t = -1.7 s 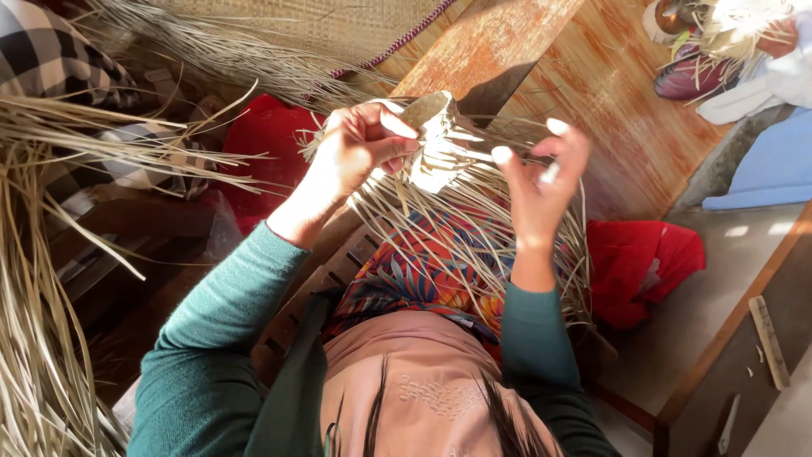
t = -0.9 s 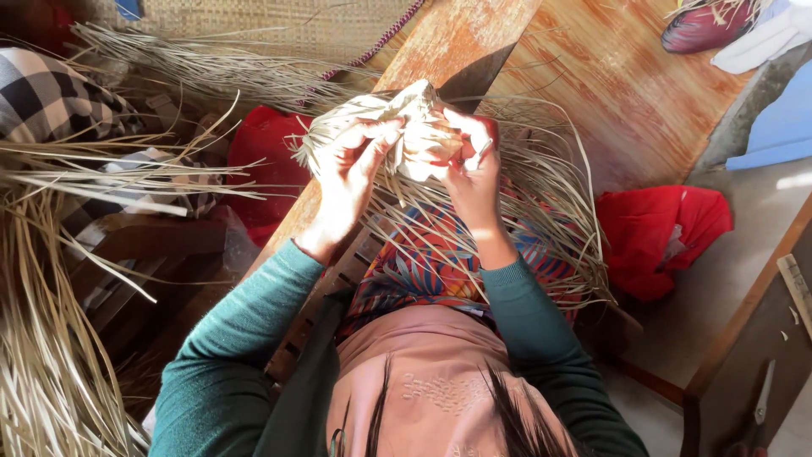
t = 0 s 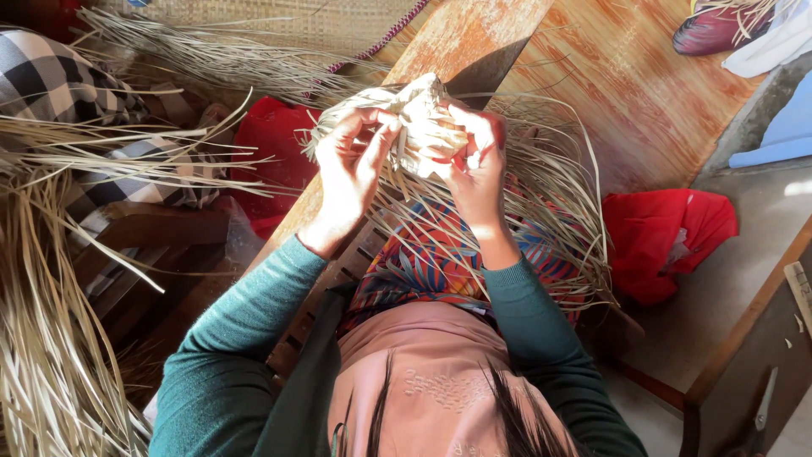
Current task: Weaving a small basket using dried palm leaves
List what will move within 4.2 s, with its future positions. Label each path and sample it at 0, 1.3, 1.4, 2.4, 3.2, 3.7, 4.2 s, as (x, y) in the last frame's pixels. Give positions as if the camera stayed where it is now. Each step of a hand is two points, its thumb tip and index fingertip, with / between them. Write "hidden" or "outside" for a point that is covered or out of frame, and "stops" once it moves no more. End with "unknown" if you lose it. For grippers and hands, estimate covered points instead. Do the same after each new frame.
small woven palm-leaf basket: (425, 127) (432, 120) (431, 124) (579, 136) (643, 159) (636, 159) (643, 168)
small metal pick with white handle: hidden (505, 148) (518, 151) (605, 241) (679, 265) (671, 266) (672, 265)
left hand: (396, 123)/(394, 123) (407, 125)/(405, 114) (409, 123)/(409, 113) (580, 202)/(582, 192) (611, 212)/(605, 202) (609, 233)/(603, 232) (606, 237)/(601, 239)
right hand: (419, 148)/(453, 110) (466, 143)/(488, 111) (475, 135)/(492, 106) (597, 192)/(600, 192) (643, 223)/(651, 221) (635, 228)/(639, 231) (625, 230)/(636, 240)

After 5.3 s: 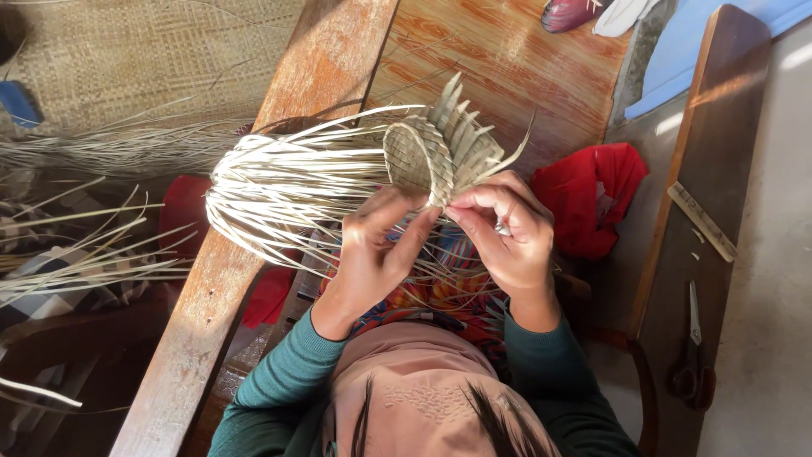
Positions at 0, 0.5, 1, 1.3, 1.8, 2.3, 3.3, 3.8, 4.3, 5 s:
small woven palm-leaf basket: (439, 150) (425, 154) (419, 148) (414, 147) (412, 151) (409, 149) (388, 212) (384, 234) (400, 240) (423, 243)
small metal pick with white handle: (501, 228) (462, 226) (468, 221) (463, 222) (466, 220) (462, 206) hidden hidden hidden hidden
left hand: (438, 209)/(439, 204) (425, 209)/(427, 209) (416, 217)/(409, 203) (432, 217)/(406, 196) (414, 205)/(399, 196) (410, 199)/(406, 187) (383, 197)/(397, 188) (395, 199)/(399, 175) (407, 204)/(391, 193) (434, 213)/(413, 216)
right hand: (447, 205)/(453, 204) (452, 203)/(446, 209) (438, 194)/(437, 191) (433, 195)/(435, 200) (444, 191)/(441, 196) (424, 184)/(431, 186) (427, 194)/(420, 188) (443, 180)/(423, 201) (410, 208)/(454, 218) (441, 221)/(476, 225)

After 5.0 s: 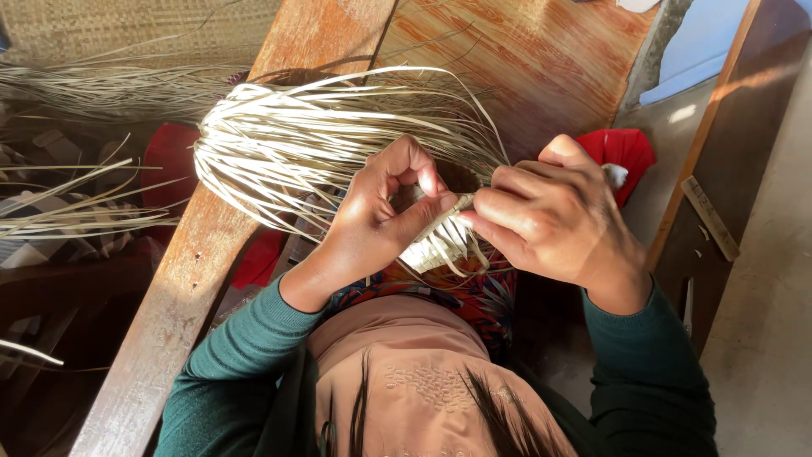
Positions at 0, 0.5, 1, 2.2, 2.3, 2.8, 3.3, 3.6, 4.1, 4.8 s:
small woven palm-leaf basket: (438, 225) (425, 182) (421, 189) (417, 167) (421, 176) (412, 213) (413, 228) (416, 244) (424, 250) (431, 234)
small metal pick with white handle: hidden (513, 203) (477, 200) (477, 170) (491, 165) (581, 134) (580, 136) (569, 144) hidden hidden
left hand: (453, 193)/(431, 194) (417, 187)/(400, 193) (439, 206)/(414, 169) (424, 187)/(421, 179) (420, 183)/(426, 187) (413, 197)/(420, 218) (418, 203)/(407, 228) (431, 225)/(421, 241) (431, 221)/(418, 238) (443, 234)/(445, 229)
right hand: (459, 201)/(496, 209) (457, 225)/(481, 209) (449, 200)/(444, 208) (441, 179)/(451, 166) (467, 169)/(470, 165) (451, 174)/(442, 196) (458, 175)/(464, 208) (452, 199)/(485, 229) (467, 212)/(475, 225) (470, 211)/(478, 208)

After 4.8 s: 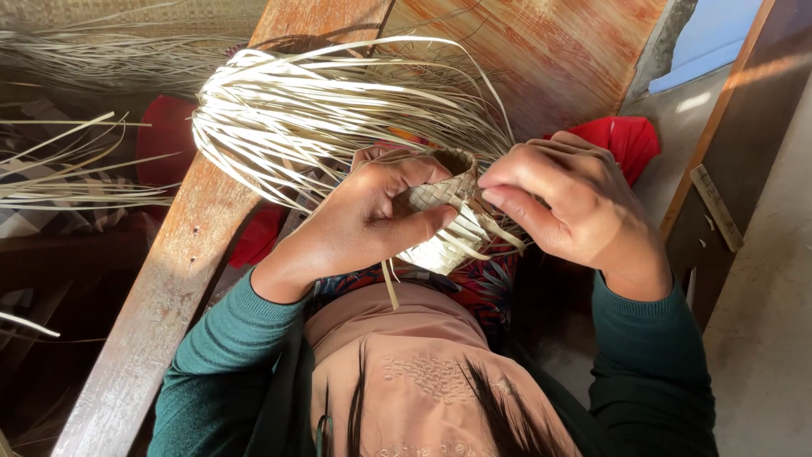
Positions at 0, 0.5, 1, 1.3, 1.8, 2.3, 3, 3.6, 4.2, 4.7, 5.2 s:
small woven palm-leaf basket: (444, 211) (436, 234) (453, 201) (451, 206) (460, 196) (472, 165) (448, 163) (433, 150) (418, 138) (439, 125) (436, 130)
small metal pick with white handle: hidden (614, 115) hidden hidden hidden hidden (506, 192) (496, 180) (489, 186) hidden hidden
left hand: (457, 211)/(459, 206) (453, 205)/(465, 216) (465, 200)/(471, 206) (453, 194)/(463, 202) (459, 194)/(476, 199) (441, 182)/(441, 173) (447, 206)/(453, 209) (427, 186)/(411, 146) (419, 175)/(409, 156) (412, 168)/(418, 161) (412, 173)/(414, 185)
right hand: (486, 188)/(494, 185) (466, 200)/(494, 205) (470, 199)/(521, 203) (465, 207)/(505, 200) (472, 217)/(517, 198) (500, 172)/(517, 173) (482, 185)/(491, 179) (456, 178)/(466, 182) (437, 176)/(447, 184) (468, 172)/(443, 169) (456, 178)/(437, 180)

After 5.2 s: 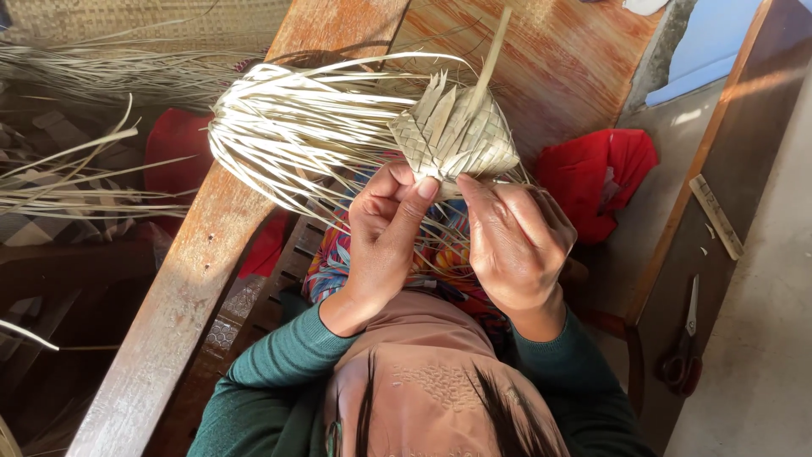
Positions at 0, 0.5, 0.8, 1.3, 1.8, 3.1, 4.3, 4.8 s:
small metal pick with white handle: hidden hidden hidden hidden hidden (532, 221) (531, 176) (517, 185)
left hand: (430, 178)/(431, 190) (429, 175)/(432, 194) (429, 179)/(430, 194) (443, 185)/(446, 190) (445, 187)/(444, 191) (453, 190)/(455, 183) (470, 154)/(464, 147) (457, 154)/(448, 148)
right hand: (474, 182)/(456, 184) (467, 187)/(452, 190) (459, 194)/(452, 188) (487, 180)/(478, 180) (479, 190)/(464, 187) (487, 182)/(488, 191) (482, 150)/(488, 157) (469, 160)/(475, 167)

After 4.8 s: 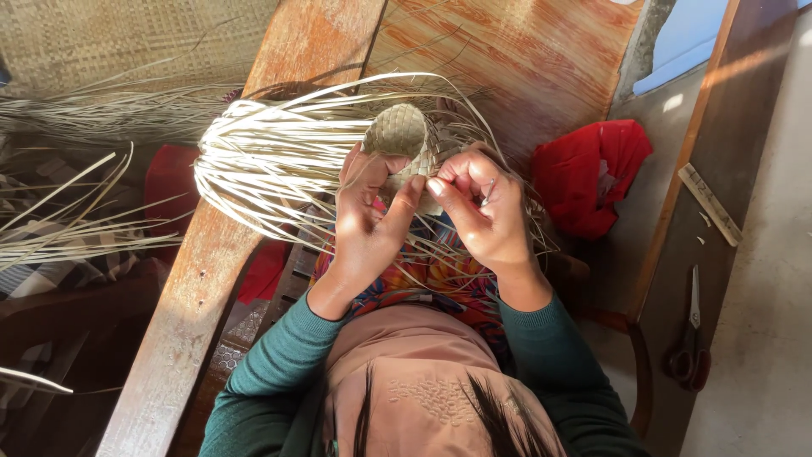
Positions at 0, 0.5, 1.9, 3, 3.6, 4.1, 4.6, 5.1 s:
small woven palm-leaf basket: (409, 152) (441, 197) (467, 221) (491, 150) (457, 148) (474, 167) (466, 174) (447, 156)
small metal pick with white handle: (483, 201) hidden hidden hidden (469, 315) (554, 196) (534, 188) (584, 150)
left hand: (420, 177)/(411, 171) (440, 213)/(441, 200) (477, 214)/(479, 223) (499, 191)/(488, 193) (426, 133)/(437, 150) (465, 156)/(464, 172) (464, 163)/(464, 184) (435, 138)/(437, 149)
right hand: (434, 181)/(441, 187) (465, 203)/(447, 172) (491, 224)/(492, 226) (532, 177)/(530, 192) (460, 271)/(449, 286) (540, 198)/(507, 170) (529, 194)/(487, 171) (580, 147)/(557, 128)

